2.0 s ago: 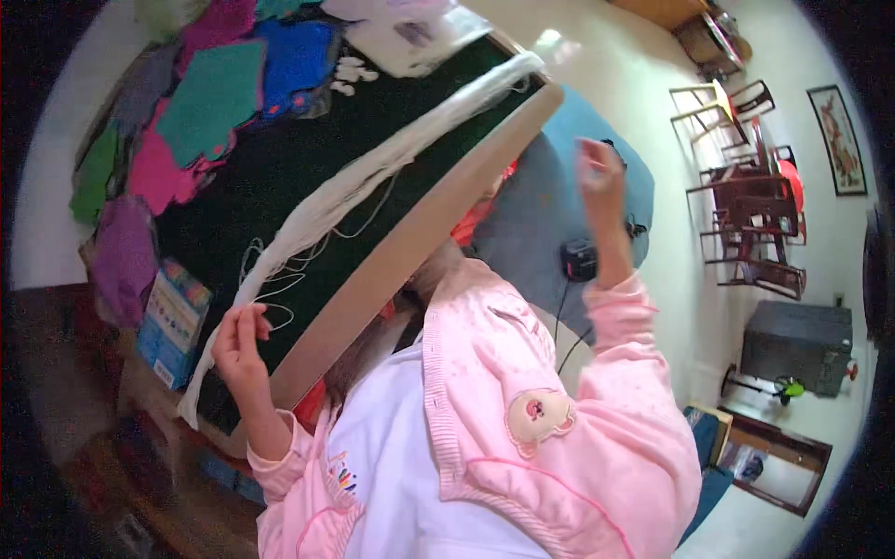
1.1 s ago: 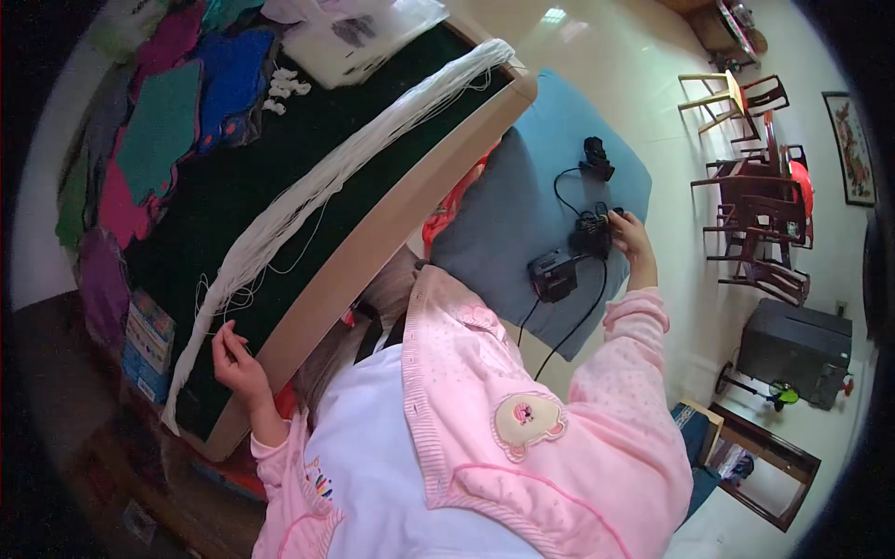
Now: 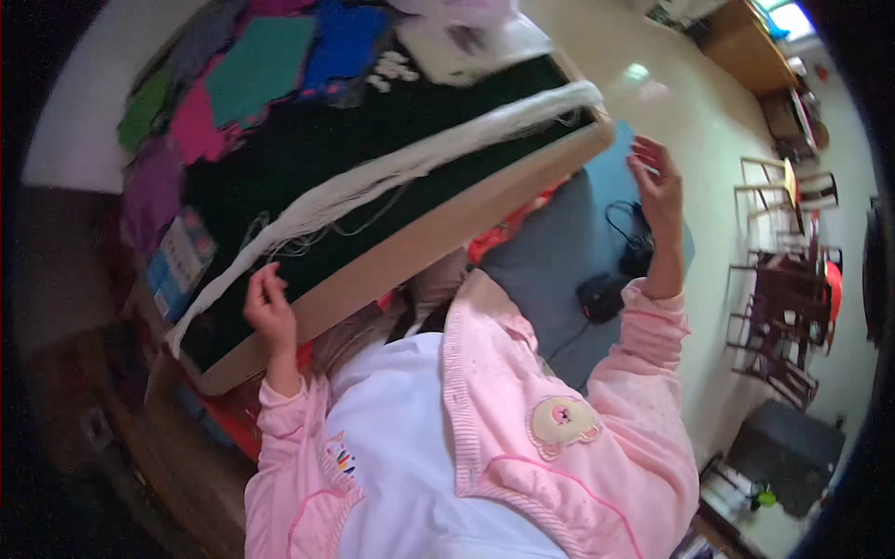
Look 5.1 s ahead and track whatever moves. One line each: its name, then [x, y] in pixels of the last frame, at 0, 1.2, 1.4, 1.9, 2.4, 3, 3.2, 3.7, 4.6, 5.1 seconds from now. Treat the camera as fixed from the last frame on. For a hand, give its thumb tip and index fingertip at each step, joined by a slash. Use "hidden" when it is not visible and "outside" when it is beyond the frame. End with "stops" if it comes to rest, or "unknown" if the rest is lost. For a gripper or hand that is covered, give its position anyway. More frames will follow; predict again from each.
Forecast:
white string: [270, 259] [228, 224] [230, 210] [88, 295] [51, 343] [60, 323] [59, 326] [62, 334] [82, 326] [97, 290]
left hand: [267, 273]/[273, 264] [186, 225]/[202, 212] [226, 226]/[237, 215] [84, 300]/[90, 302] unknown
right hand: [628, 159]/[635, 138] [259, 230]/[260, 227] [247, 222]/[247, 216] [91, 295]/[90, 292] [64, 318]/[59, 307] [81, 332]/[81, 331] [80, 343]/[78, 339] [98, 366]/[97, 364] [84, 327]/[81, 325] [115, 302]/[111, 300]

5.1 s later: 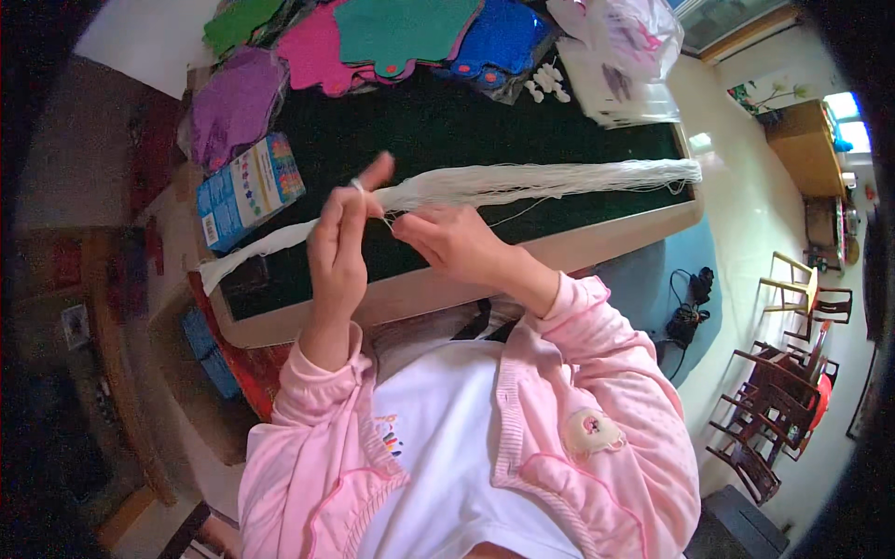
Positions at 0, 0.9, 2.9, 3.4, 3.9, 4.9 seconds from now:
white string: [362, 190] [316, 184] [245, 215] [241, 243] [303, 266] [341, 231]
left hand: [365, 203]/[384, 212] [321, 203]/[340, 207] [212, 219]/[244, 229] [233, 267]/[258, 265] [278, 267]/[295, 274] [337, 256]/[355, 248]
right hand: [416, 238]/[406, 230] [379, 224]/[372, 219] [300, 271]/[295, 264] [293, 279]/[285, 273] [315, 266]/[304, 256] [384, 274]/[367, 260]

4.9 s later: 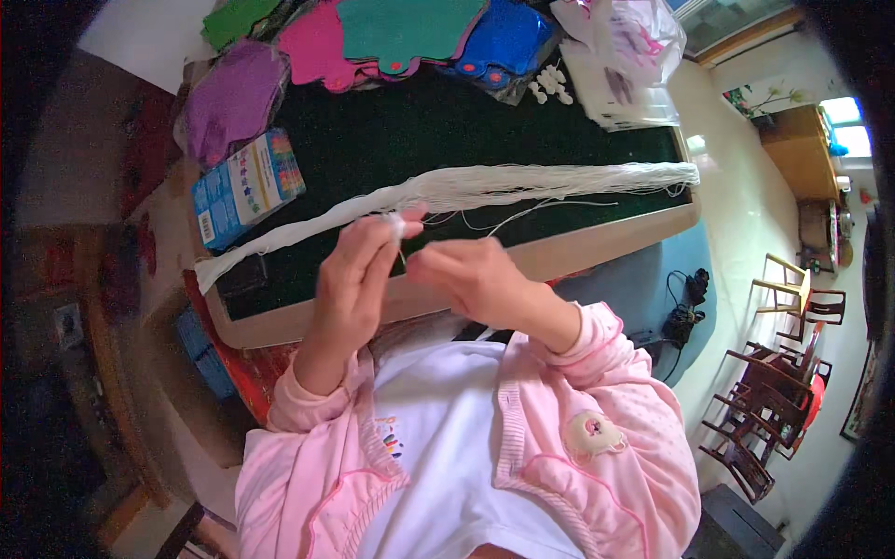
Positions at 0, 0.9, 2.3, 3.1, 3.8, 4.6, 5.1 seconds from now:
white string: [396, 225] [371, 224] [385, 251] [375, 262] [339, 231] [331, 238] [332, 237]
left hand: [395, 252]/[412, 244] [356, 221]/[377, 244] [375, 270]/[378, 257] [369, 266]/[374, 265] [335, 235]/[334, 227] [319, 255]/[319, 244] [320, 248]/[319, 241]
right hand: [437, 273]/[423, 258] [405, 253]/[395, 227] [393, 250]/[395, 245] [391, 270]/[380, 254] [369, 273]/[367, 271] [352, 273]/[336, 266] [351, 265]/[337, 256]

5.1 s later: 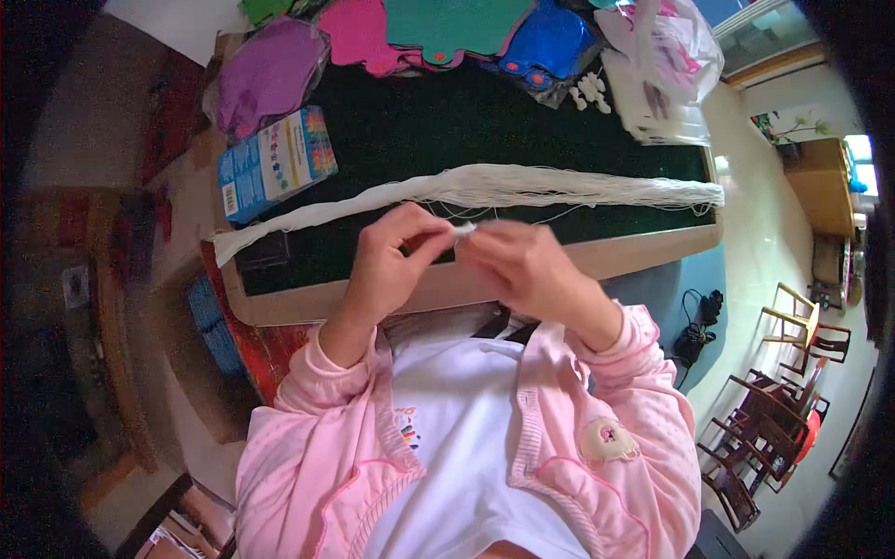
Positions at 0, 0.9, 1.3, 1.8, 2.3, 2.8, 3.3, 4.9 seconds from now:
white string: [464, 229] [553, 161] [644, 142] [635, 140] [625, 273] [612, 262] [661, 141] [650, 132]
left hand: [446, 239]/[448, 232] [519, 226]/[524, 210] [530, 257]/[537, 250] [562, 231]/[565, 222] [601, 261]/[599, 260] [590, 260]/[594, 250] [581, 248]/[596, 236] [280, 25]/[291, 23]
right hand: [481, 260]/[471, 249] [577, 173]/[573, 169] [650, 144]/[650, 133] [634, 141]/[635, 135] [622, 250]/[623, 241] [611, 255]/[614, 251] [653, 141]/[658, 136] [573, 144]/[539, 192]

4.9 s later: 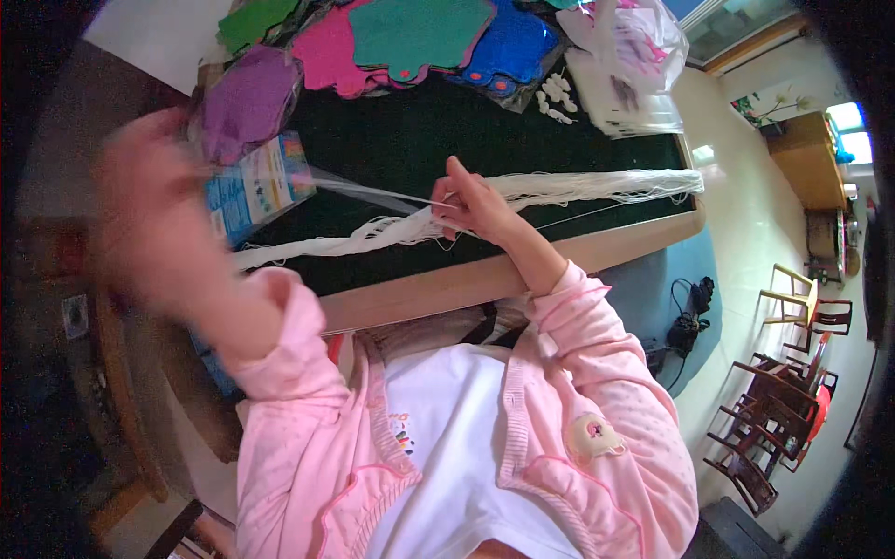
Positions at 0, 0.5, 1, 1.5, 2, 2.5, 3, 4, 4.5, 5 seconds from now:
white string: [380, 193] [386, 246] [420, 239] [447, 258] [425, 210] [319, 223] [364, 160] [418, 257] [405, 181] [317, 240]
left hand: [173, 159]/[180, 152] [345, 204]/[371, 201] [412, 262]/[428, 258] [431, 264]/[446, 268] [410, 219]/[432, 231] [243, 222]/[277, 246] [362, 171]/[377, 189] [397, 257]/[418, 270] [402, 196]/[414, 200] [248, 257]/[283, 263]
right hand: [453, 160]/[435, 208] [411, 277]/[385, 258] [441, 216]/[434, 210] [454, 230]/[445, 216] [449, 226]/[442, 218] [441, 178]/[445, 205] [406, 226]/[389, 230] [425, 249]/[419, 239] [425, 197]/[424, 197] [440, 156]/[438, 176]

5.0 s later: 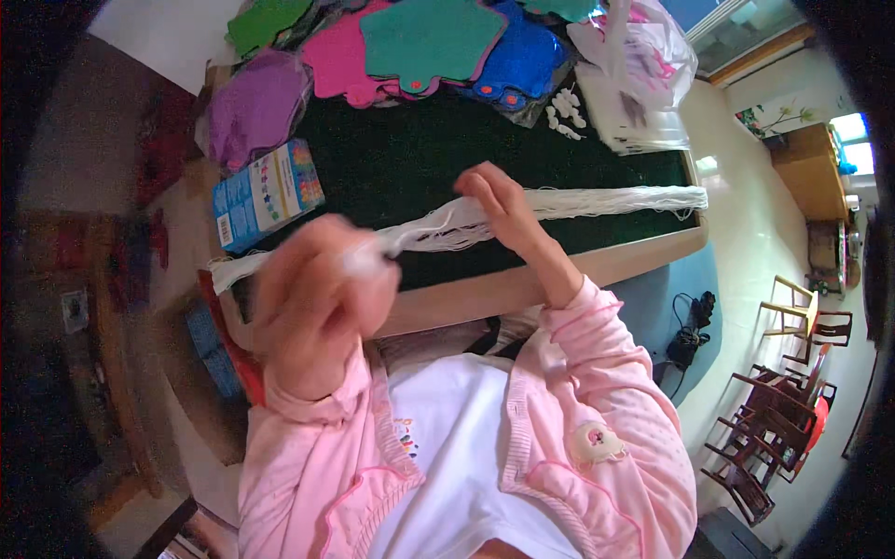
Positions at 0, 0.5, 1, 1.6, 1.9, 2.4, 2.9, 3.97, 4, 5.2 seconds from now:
white string: [364, 256] [453, 250] [399, 215] [420, 203] [326, 304] [433, 243] [417, 249] [450, 261] [435, 234] [424, 254]
left hand: [336, 279]/[360, 282] [438, 247]/[458, 249] [402, 236]/[426, 240] [413, 210]/[429, 217] [317, 292]/[354, 299] [421, 248]/[436, 238] [412, 265]/[435, 276] [432, 271]/[451, 280] [432, 263]/[450, 270] [415, 258]/[440, 257]
right hand: [465, 178]/[461, 194] [459, 241]/[452, 235] [438, 256]/[430, 247] [437, 221]/[432, 212] [445, 209]/[440, 203] [451, 264]/[439, 261] [451, 268]/[440, 256] [461, 264]/[448, 242] [461, 270]/[447, 250] [459, 263]/[450, 259]

